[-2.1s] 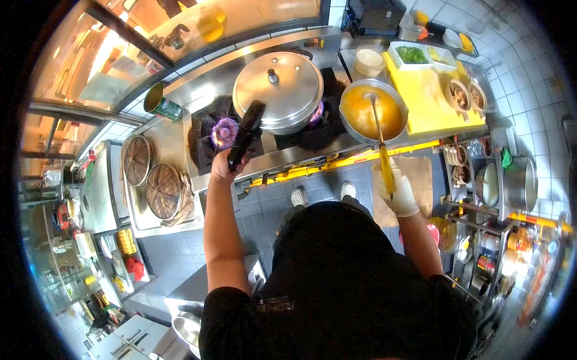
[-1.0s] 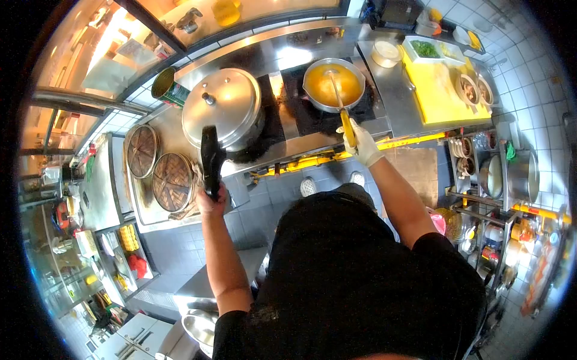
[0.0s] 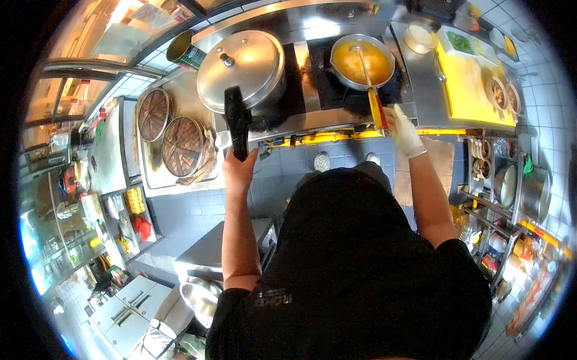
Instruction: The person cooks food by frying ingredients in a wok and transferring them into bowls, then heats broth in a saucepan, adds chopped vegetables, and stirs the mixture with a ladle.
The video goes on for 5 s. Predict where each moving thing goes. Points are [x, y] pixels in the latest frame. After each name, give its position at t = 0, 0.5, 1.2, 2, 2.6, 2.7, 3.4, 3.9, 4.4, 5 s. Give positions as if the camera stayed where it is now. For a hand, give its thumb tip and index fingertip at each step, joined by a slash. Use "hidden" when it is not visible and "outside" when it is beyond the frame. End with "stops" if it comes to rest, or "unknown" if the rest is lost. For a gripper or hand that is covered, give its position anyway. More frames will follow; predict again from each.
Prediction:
metal ladle with yellow handle: [369, 82] [369, 82] [369, 82] [369, 82] [396, 91] [394, 92] [376, 78] [388, 82] [357, 81] [369, 73]
left hand: [251, 149]/[242, 152] [255, 158]/[243, 152] [272, 142]/[279, 138] [375, 108]/[385, 93] [418, 114]/[421, 100] [414, 116]/[417, 103] [392, 103]/[397, 90] [408, 96]/[411, 88] [357, 80]/[356, 80] [383, 88]/[387, 78]
right hand: [396, 105]/[377, 110] [415, 131]/[399, 130] [443, 207]/[435, 209] [409, 132]/[401, 140] [390, 114]/[387, 119] [389, 113]/[389, 120] [396, 111]/[395, 119] stops

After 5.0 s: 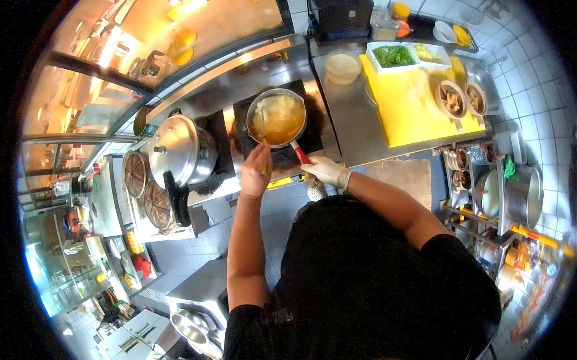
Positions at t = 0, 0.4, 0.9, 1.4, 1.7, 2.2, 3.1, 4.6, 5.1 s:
metal ladle with yellow handle: [264, 138] [271, 142] [279, 145] [256, 148] [248, 141] [270, 146] [277, 139] [309, 135] [316, 137]
white tub of chopped yellow vegetables: [431, 54] [431, 54] [431, 54] [431, 54] [431, 54] [431, 54] [431, 54] [429, 58] [442, 62]
left hand: [267, 155]/[267, 146] [275, 174]/[277, 161] [282, 168]/[283, 157] [238, 156]/[242, 154] [238, 152]/[240, 148] [274, 175]/[277, 163] [284, 174]/[284, 158] [333, 156]/[331, 142] [339, 157]/[338, 142]
right hand: [302, 166]/[305, 172] [302, 167]/[304, 172] [302, 166]/[306, 173] [302, 166]/[305, 172] [302, 166]/[305, 171] [303, 166]/[306, 171] [304, 167]/[306, 173] [449, 60]/[448, 62] [461, 66]/[463, 68]

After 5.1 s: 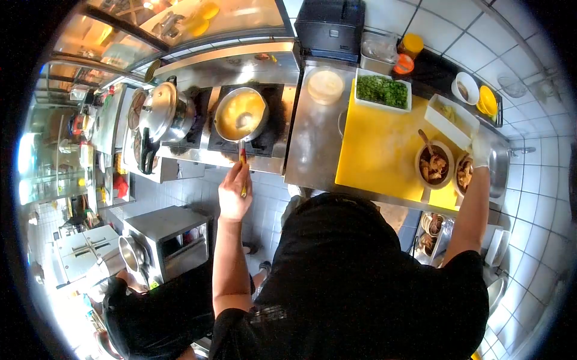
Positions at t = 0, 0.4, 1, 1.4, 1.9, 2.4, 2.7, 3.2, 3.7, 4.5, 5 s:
metal ladle with yellow handle: [243, 149] [237, 133] [226, 143] [220, 150] [323, 155] [314, 152] [276, 144] [223, 140] [220, 146] [228, 151] [225, 145]
white tub of chopped yellow vegetables: [452, 121] [461, 128] [441, 139] [358, 137] [343, 134] [341, 136] [346, 133] [437, 129] [450, 126] [434, 111] [434, 111]
left hand: [246, 176]/[247, 163] [243, 164]/[245, 146] [230, 176]/[233, 160] [225, 177]/[226, 163] [305, 192]/[316, 181] [284, 161]/[287, 156] [232, 159]/[241, 155] [228, 166]/[229, 154] [228, 176]/[230, 160] [242, 172]/[240, 153] [232, 177]/[233, 161]
right hand: [470, 134]/[472, 137] [479, 143]/[486, 142] [468, 172]/[464, 170] [379, 162]/[380, 162] [360, 157]/[366, 161] [362, 157]/[365, 161] [365, 160]/[369, 162] [460, 164]/[461, 166] [471, 133]/[472, 136] [461, 111]/[455, 113] [392, 109]/[385, 113]

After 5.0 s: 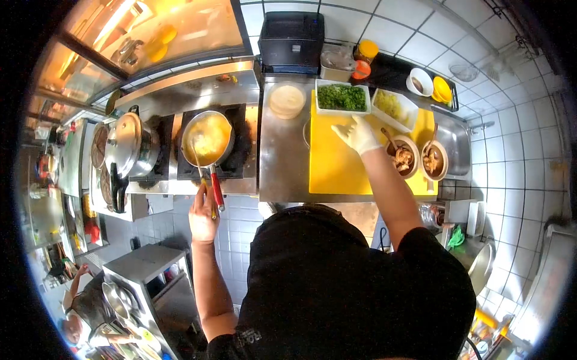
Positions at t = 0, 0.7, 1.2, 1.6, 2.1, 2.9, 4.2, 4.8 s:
metal ladle with yellow handle: [200, 171] [198, 175] [251, 172] [243, 183] [210, 175] [162, 162] [199, 172] [186, 165]
white tub of chopped greens: [343, 98] [328, 132] [264, 153] [253, 153] [241, 145] [239, 139] [343, 106] [338, 107]
left hand: [212, 203]/[211, 186] [210, 205]/[207, 190] [246, 217]/[251, 206] [240, 215]/[241, 203] [185, 191]/[191, 185] [141, 187]/[147, 181] [203, 194]/[202, 181] [180, 180]/[180, 175]
right hand: [355, 113]/[347, 118] [344, 143]/[342, 144] [284, 153]/[287, 133] [271, 153]/[276, 136] [258, 143]/[260, 129] [260, 136]/[263, 119] [352, 120]/[350, 119] [344, 149]/[358, 142]

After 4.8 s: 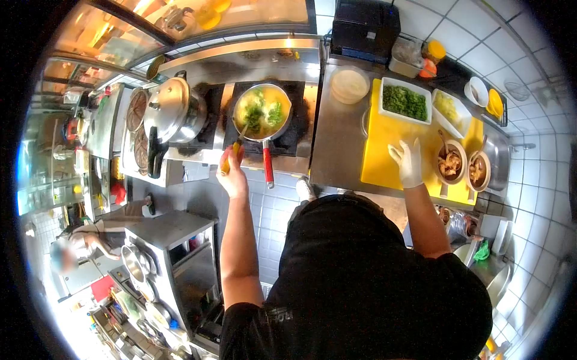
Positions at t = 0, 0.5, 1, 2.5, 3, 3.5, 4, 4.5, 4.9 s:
metal ladle with yellow handle: [241, 137] [254, 141] [243, 137] [247, 143] [236, 139] [250, 139] [241, 138] [247, 139] [249, 140]
left hand: [232, 151]/[232, 146] [254, 171]/[258, 160] [235, 154]/[237, 148] [248, 171]/[251, 162] [219, 155]/[221, 150] [249, 166]/[252, 157] [225, 155]/[227, 150] [239, 162]/[240, 154] [242, 146]/[241, 147]
right hand: [403, 144]/[414, 140] [395, 151]/[410, 144] [292, 168]/[293, 171] [279, 166]/[283, 167] [281, 168]/[282, 166] [282, 168]/[283, 165] [284, 168]/[285, 161] [285, 168]/[282, 155] [285, 171]/[286, 158]

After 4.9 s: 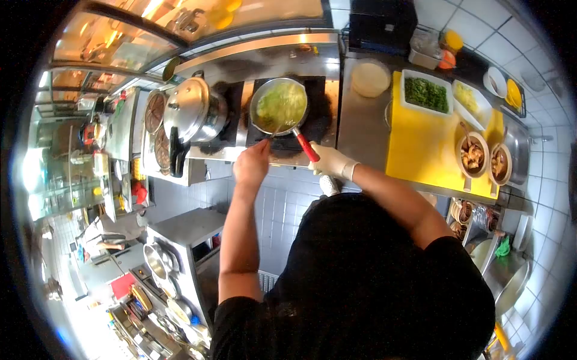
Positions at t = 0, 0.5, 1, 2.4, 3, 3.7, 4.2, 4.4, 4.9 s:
metal ladle with yellow handle: [273, 136] [266, 129] [260, 129] [292, 130] [271, 144] [274, 150] [253, 136] [400, 159] [526, 292]
left hand: [266, 143]/[265, 144] [264, 139]/[262, 141] [258, 139]/[256, 141] [306, 153]/[305, 145] [283, 173]/[284, 161] [278, 186]/[276, 173] [274, 180]/[270, 161] [357, 211]/[364, 180] [529, 288]/[530, 281]
right hand: [311, 166]/[311, 154] [339, 171]/[341, 148] [355, 176]/[355, 155] [420, 185]/[416, 170] [408, 204]/[405, 191] [397, 245]/[395, 233] [401, 253]/[402, 246] [410, 261]/[413, 257] [432, 297]/[436, 292]

